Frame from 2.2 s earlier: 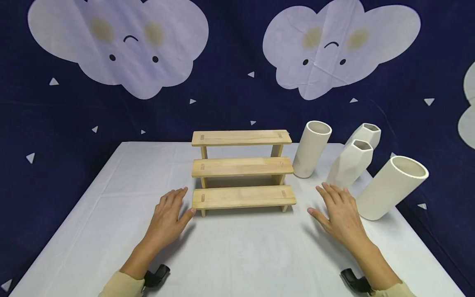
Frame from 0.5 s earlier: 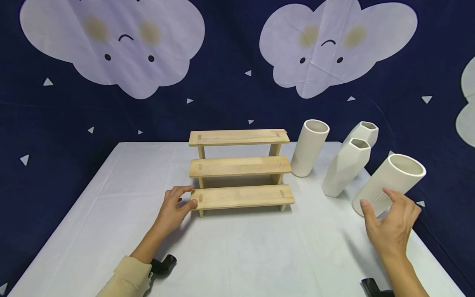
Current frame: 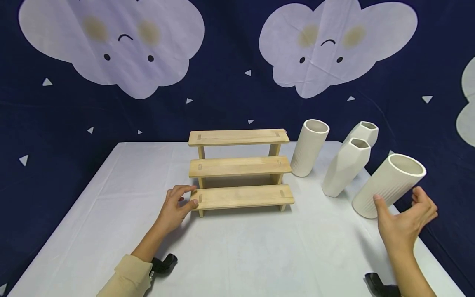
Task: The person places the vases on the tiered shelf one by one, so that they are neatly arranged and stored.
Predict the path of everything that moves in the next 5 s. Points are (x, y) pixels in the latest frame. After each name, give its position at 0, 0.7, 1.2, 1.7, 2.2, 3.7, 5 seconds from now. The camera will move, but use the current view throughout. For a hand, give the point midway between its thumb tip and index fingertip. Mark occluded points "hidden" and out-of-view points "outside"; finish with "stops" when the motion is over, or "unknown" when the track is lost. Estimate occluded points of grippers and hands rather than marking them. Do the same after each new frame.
white ribbed cylindrical vase: (388, 186) (388, 186) (388, 186) (388, 186) (388, 187) (388, 187) (372, 184)
right hand: (397, 192) (397, 189) (393, 189) (389, 189) (388, 190) (383, 192) (364, 192)

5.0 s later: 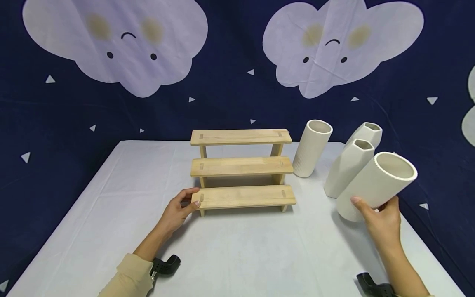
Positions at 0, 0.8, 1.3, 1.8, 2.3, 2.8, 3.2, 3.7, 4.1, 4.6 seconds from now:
white ribbed cylindrical vase: (376, 186) (342, 173) (319, 163) (296, 155) (275, 147) (256, 138) (240, 133) (226, 134) (220, 134) (215, 135)
right hand: (367, 193) (334, 179) (312, 168) (289, 162) (271, 154) (252, 145) (237, 140) (224, 140) (219, 140) (215, 140)

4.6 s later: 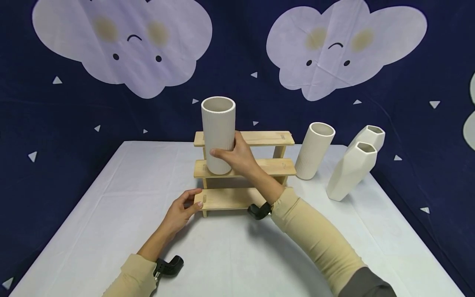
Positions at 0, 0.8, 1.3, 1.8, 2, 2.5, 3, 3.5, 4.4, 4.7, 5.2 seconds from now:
right hand: (219, 141) (219, 143) (222, 143) (232, 144) (236, 146) (250, 154) (272, 162) (294, 171) (333, 183) (343, 186) (357, 188)

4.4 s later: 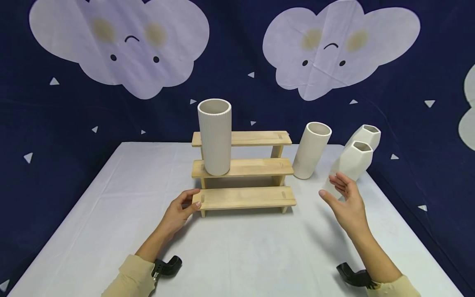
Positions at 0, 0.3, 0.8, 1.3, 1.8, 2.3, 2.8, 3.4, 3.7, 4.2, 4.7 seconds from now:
right hand: (330, 182) (339, 184) (353, 186) (358, 184) (354, 176) (352, 174) (349, 173) stops

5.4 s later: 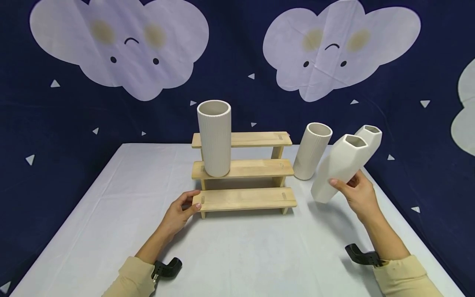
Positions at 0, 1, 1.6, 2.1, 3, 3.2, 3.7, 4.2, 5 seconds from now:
white faceted vase: (340, 167) (314, 152) (295, 142) (284, 136) (272, 135) stops
right hand: (335, 173) (309, 159) (291, 148) (281, 142) (271, 141) (270, 140) (269, 139) (270, 140) (279, 143)

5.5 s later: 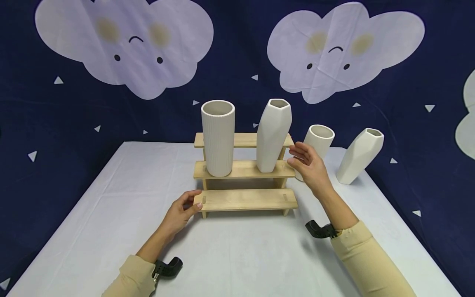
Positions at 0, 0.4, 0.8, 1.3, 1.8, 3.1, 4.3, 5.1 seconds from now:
right hand: (293, 151) (300, 159) (308, 163) (317, 165) (330, 168) (334, 168) (347, 165) (362, 165)

